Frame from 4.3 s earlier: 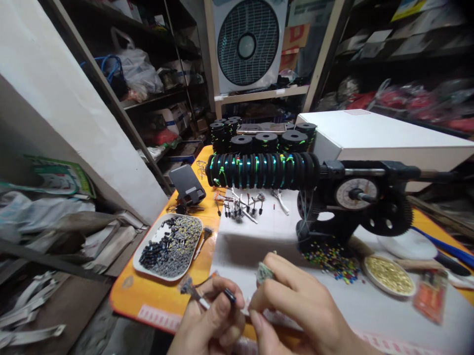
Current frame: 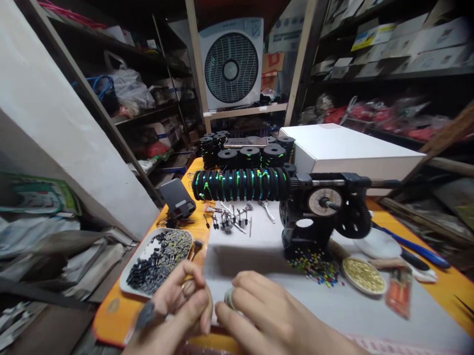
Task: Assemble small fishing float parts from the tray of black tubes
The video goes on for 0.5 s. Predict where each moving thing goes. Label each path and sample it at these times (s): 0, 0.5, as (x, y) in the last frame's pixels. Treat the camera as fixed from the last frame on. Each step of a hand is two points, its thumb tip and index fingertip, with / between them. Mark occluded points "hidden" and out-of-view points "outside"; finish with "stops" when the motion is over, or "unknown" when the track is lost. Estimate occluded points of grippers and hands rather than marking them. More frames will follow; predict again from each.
right hand: (229, 311)/(222, 322) (248, 275)/(246, 286)

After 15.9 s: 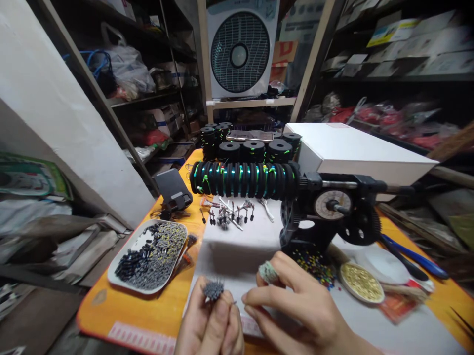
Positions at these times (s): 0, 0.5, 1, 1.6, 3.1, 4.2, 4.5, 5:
wire bundle with gray rubber stoppers: hidden hidden hidden (192, 238) (181, 272) (203, 287) (203, 288) (204, 311)
right hand: (259, 299)/(246, 308) (258, 295)/(244, 305) (270, 303)/(261, 318) (264, 292)/(253, 304) unknown

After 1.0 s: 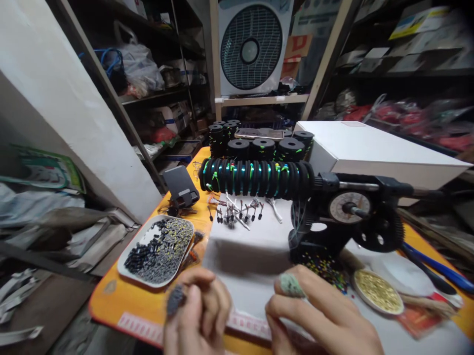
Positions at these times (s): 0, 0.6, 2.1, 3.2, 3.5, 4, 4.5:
wire bundle with gray rubber stoppers: hidden (199, 235) (189, 268) (211, 285) (211, 285) (213, 309) (188, 305)
right hand: (279, 305)/(270, 320) (274, 294)/(261, 305) unknown

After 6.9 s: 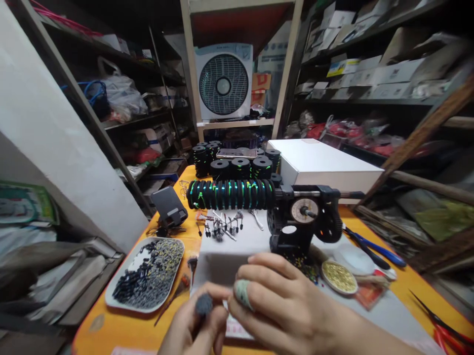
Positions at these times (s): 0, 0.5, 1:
wire bundle with gray rubber stoppers: (204, 306) (200, 299) (198, 293)
right hand: (241, 318)/(233, 311) (249, 268)/(230, 256) (248, 299)/(242, 312)

